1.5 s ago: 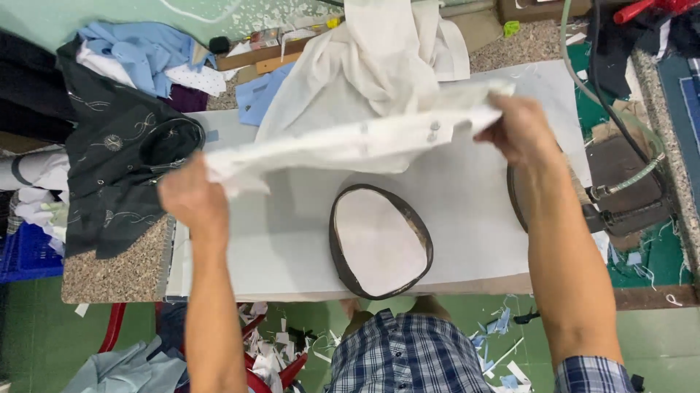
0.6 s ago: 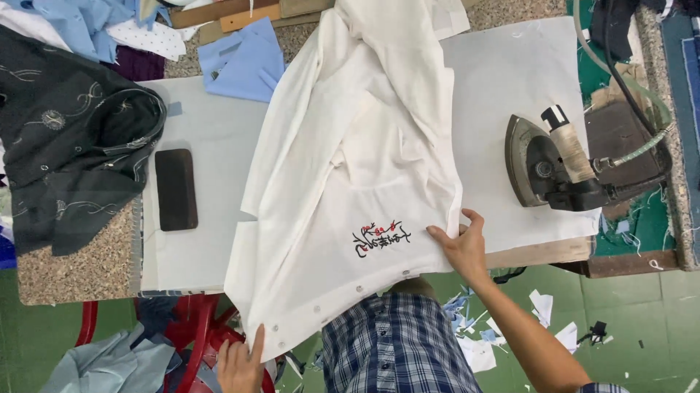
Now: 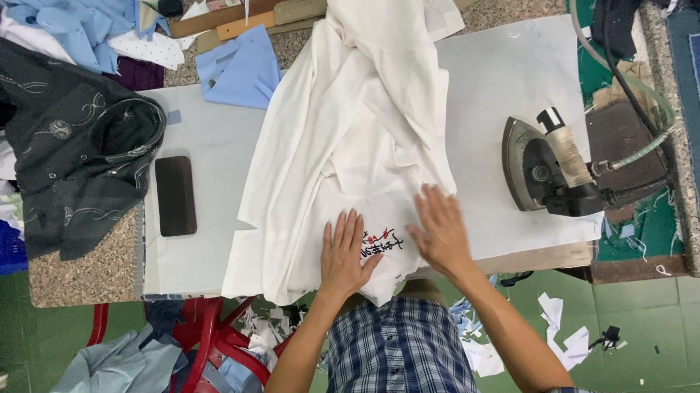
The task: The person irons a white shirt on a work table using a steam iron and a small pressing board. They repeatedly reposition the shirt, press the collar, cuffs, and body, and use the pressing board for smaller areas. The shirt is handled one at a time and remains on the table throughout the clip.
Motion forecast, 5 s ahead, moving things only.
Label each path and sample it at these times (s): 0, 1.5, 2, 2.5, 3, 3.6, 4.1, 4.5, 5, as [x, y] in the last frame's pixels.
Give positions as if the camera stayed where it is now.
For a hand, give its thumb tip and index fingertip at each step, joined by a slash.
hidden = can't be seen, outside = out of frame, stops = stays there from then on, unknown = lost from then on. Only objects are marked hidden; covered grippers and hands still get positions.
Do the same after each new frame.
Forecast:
white embroidered shirt: [355, 158] [324, 172] [337, 169] [362, 162] [363, 158] [333, 176] [333, 176] [333, 176] [353, 151]
steam iron: [549, 167] [371, 241] [411, 230] [527, 193] [525, 173] [422, 251] [413, 241] [495, 225] [542, 187]
left hand: [385, 251]/[362, 215] [371, 284]/[315, 240] [375, 285]/[321, 242] [386, 260]/[342, 226] [414, 239]/[384, 206] [326, 291]/[295, 267] [330, 312]/[294, 292] [319, 289]/[284, 271] [306, 278]/[292, 263]
right hand: [411, 220]/[420, 191] [340, 246]/[359, 233] [384, 245]/[403, 230] [514, 171]/[535, 173] [534, 191]/[545, 157] [398, 274]/[403, 246] [402, 278]/[401, 250] [482, 215]/[504, 206] [491, 187]/[509, 172]

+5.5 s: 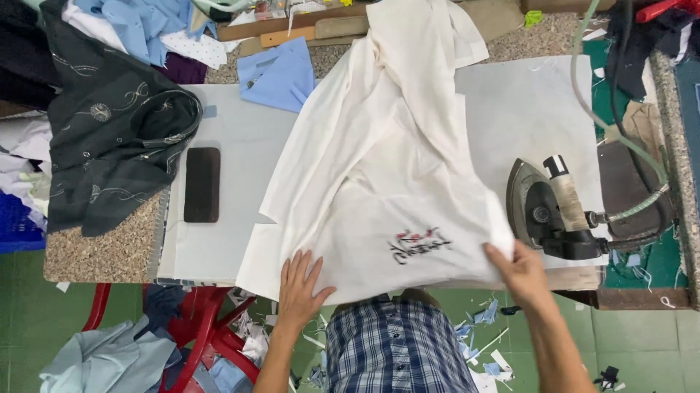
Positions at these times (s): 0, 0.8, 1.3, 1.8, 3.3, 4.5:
white embroidered shirt: [383, 164] [398, 170] [391, 165] [403, 167] [376, 166] [400, 157]
steam iron: [552, 211] [552, 211] [552, 211] [552, 211] [421, 273] [524, 267]
left hand: [335, 289]/[321, 261] [379, 255]/[359, 223] [388, 240]/[368, 214] [397, 234]/[380, 200] [373, 271]/[370, 229] [381, 257]/[355, 217]
right hand: [483, 251]/[480, 246] [441, 206]/[453, 187] [385, 205]/[386, 202] [513, 227]/[531, 208] [421, 261]/[446, 255] [505, 249]/[525, 251]

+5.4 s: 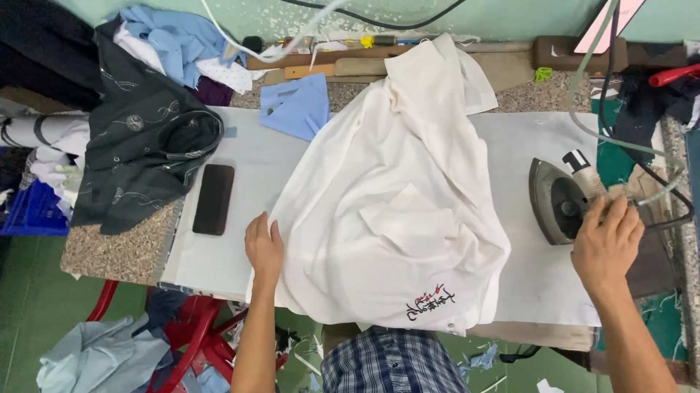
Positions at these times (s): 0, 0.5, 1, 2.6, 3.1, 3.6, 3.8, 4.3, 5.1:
white embroidered shirt: [394, 196] [408, 209] [489, 251] [404, 341] [404, 268] outside [366, 106] [380, 179] [382, 175]
oval padded pressing board: hidden hidden [388, 266] [134, 263] stops
left hand: [277, 224]/[263, 214] [323, 276]/[329, 274] [356, 262]/[339, 252] [228, 262]/[254, 246] [197, 193]/[189, 181] unknown
right hand: [588, 216]/[600, 196] [317, 284]/[322, 265] [572, 257]/[575, 252] unknown

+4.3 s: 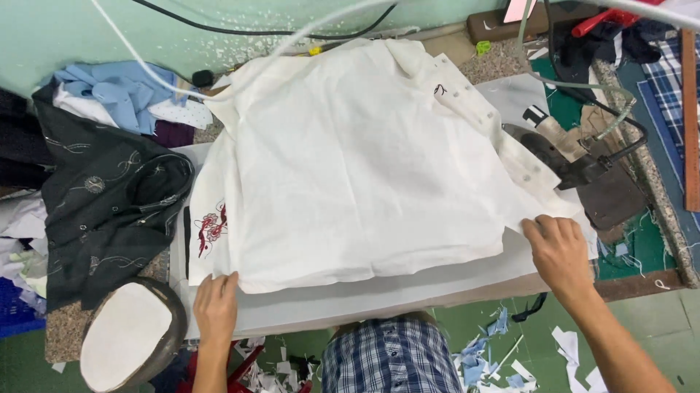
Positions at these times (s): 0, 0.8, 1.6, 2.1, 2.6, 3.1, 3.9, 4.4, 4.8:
white embroidered shirt: [366, 175] [365, 173] [364, 166] [356, 180] [329, 189] [338, 191] [353, 163] [344, 168] [347, 164]
steam iron: [558, 153] [558, 153] [570, 141] [505, 203] [236, 320] [320, 295] [316, 209] [352, 157] [300, 175]
left hand: [223, 280]/[234, 273] [307, 257]/[284, 242] [498, 281]/[487, 247] [397, 247]/[375, 222] [268, 310]/[247, 297] [307, 278]/[279, 262] [293, 240]/[270, 226] [330, 209]/[310, 188] [314, 222]/[294, 202]
right hand: [543, 228]/[527, 223] [454, 211]/[479, 198] [538, 143]/[550, 123] [514, 188]/[535, 173] [291, 305]/[298, 284] [349, 293]/[357, 273] [315, 244]/[329, 232] [376, 184]/[397, 185] [332, 215]/[353, 206]

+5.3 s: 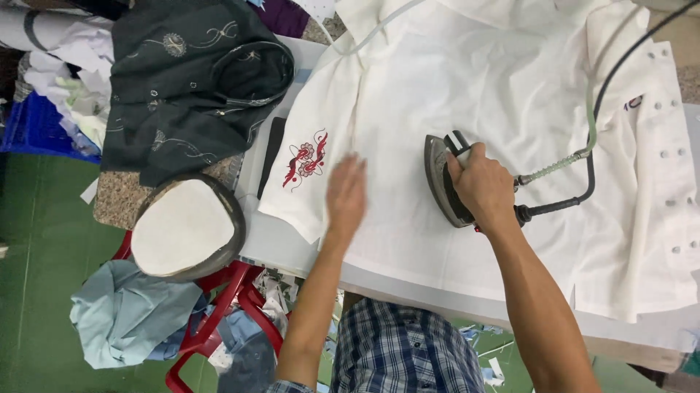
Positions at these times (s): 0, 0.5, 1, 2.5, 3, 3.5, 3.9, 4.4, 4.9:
white embroidered shirt: [481, 147] [481, 147] [481, 147] [481, 147] [481, 147] [481, 147] [481, 147] [481, 147] [485, 167]
steam iron: [462, 183] [456, 197] [401, 223] [451, 228] [499, 241] [530, 309] outside outside outside
black rectangular pressing block: [271, 155] [284, 145] [243, 133] [374, 172] [433, 183] [449, 197] [534, 261] [523, 256] [303, 234]
left hand: [362, 174]/[357, 155] [297, 163]/[270, 134] [260, 142]/[220, 130] [374, 184]/[371, 167] [435, 199]/[434, 173] [448, 213]/[455, 187] [522, 279]/[542, 257] [513, 271]/[527, 249] [320, 239]/[300, 227]
right hand: [450, 157]/[474, 166] [441, 180]/[462, 182] [364, 219]/[385, 213] [431, 247]/[447, 234] [509, 231]/[528, 241] [572, 307]/[583, 310] outside outside [554, 303]/[573, 296]

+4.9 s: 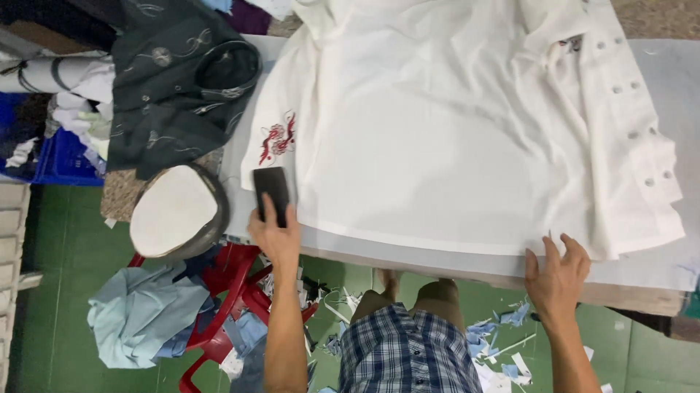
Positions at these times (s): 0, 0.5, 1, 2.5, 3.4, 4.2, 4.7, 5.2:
white embroidered shirt: [448, 131] [446, 127] [446, 118] [443, 130] [451, 169] [446, 166] [446, 165] [440, 163]
black rectangular pressing block: [272, 199] [272, 204] [300, 164] [172, 198] stops
left hand: [292, 207]/[271, 195] [292, 214]/[271, 200] [315, 177]/[296, 158] [300, 202]/[290, 192] [362, 243]/[357, 230] [445, 202]/[435, 165] [454, 239]/[449, 200] [491, 268]/[476, 226]
right hand: [528, 250]/[544, 238] [497, 240]/[506, 230] [528, 251]/[538, 241] [546, 232]/[557, 222] [518, 269]/[524, 256] [485, 190]/[501, 159] [537, 220]/[556, 199] outside

